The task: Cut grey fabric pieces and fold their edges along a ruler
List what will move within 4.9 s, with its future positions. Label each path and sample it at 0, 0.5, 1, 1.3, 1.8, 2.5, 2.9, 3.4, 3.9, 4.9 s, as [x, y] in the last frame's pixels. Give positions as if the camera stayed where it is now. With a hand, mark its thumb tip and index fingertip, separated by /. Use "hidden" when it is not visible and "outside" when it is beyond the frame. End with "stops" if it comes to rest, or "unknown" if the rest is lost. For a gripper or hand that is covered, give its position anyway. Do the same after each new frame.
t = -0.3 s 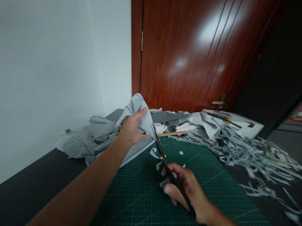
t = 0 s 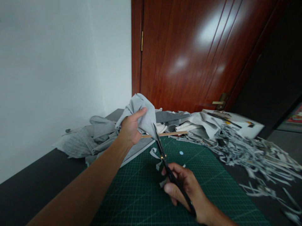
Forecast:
light grey fabric piece: [143, 114] [143, 114] [142, 114] [142, 114] [144, 115] [144, 114] [148, 115] [148, 115] [150, 116] [151, 117]
left hand: [149, 109]/[145, 101] [147, 107]/[144, 101] [147, 107]/[145, 102] [149, 107]/[146, 101] [152, 109]/[150, 106] [156, 112]/[154, 102] [159, 120]/[160, 102] [160, 119]/[159, 101] [162, 122]/[161, 102] [165, 125]/[164, 104]
right hand: [162, 189]/[163, 180] [163, 188]/[163, 180] [160, 192]/[163, 180] [164, 198]/[163, 180] [166, 195]/[164, 179] [162, 196]/[165, 180] [167, 196]/[166, 178] [164, 190]/[165, 178] [167, 194]/[165, 177] [166, 188]/[166, 176]

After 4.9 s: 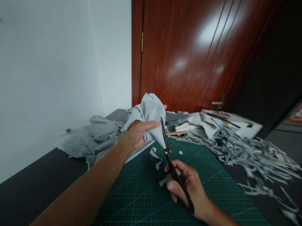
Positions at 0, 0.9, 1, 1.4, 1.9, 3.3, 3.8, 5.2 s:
light grey fabric piece: [151, 117] [153, 119] [153, 119] [153, 121] [155, 123] hidden [154, 128] [152, 129]
left hand: [164, 125]/[163, 104] [168, 129]/[168, 109] [168, 129]/[168, 109] [170, 129]/[171, 111] [172, 132]/[172, 114] unknown

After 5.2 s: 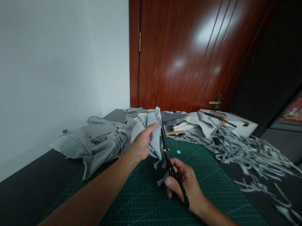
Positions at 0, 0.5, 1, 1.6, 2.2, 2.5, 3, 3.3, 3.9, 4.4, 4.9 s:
left hand: [160, 122]/[161, 120] [160, 124]/[162, 120] [161, 124]/[163, 124] [153, 117]/[155, 119] [158, 122]/[159, 121] stops

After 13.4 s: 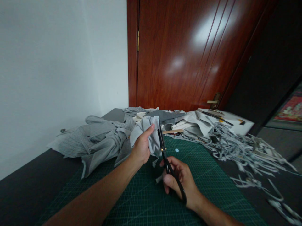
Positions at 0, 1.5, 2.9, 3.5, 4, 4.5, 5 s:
black scissors: [165, 157] [166, 156] [165, 155] [181, 139] [194, 135] [198, 136] [200, 147]
light grey fabric piece: [148, 133] [149, 135] [149, 136] [162, 143] [160, 139] [159, 141] [112, 120]
left hand: [157, 123]/[156, 123] [162, 126]/[165, 130] [163, 128]/[165, 130] [166, 130]/[174, 135] [152, 132]/[153, 122] [148, 126]/[152, 123] [104, 102]/[75, 93]
right hand: [163, 178]/[161, 170] [161, 173]/[162, 167] [157, 171]/[162, 168] [175, 145]/[175, 150] [180, 143]/[185, 144] [185, 139]/[190, 142] [199, 158]/[197, 148]

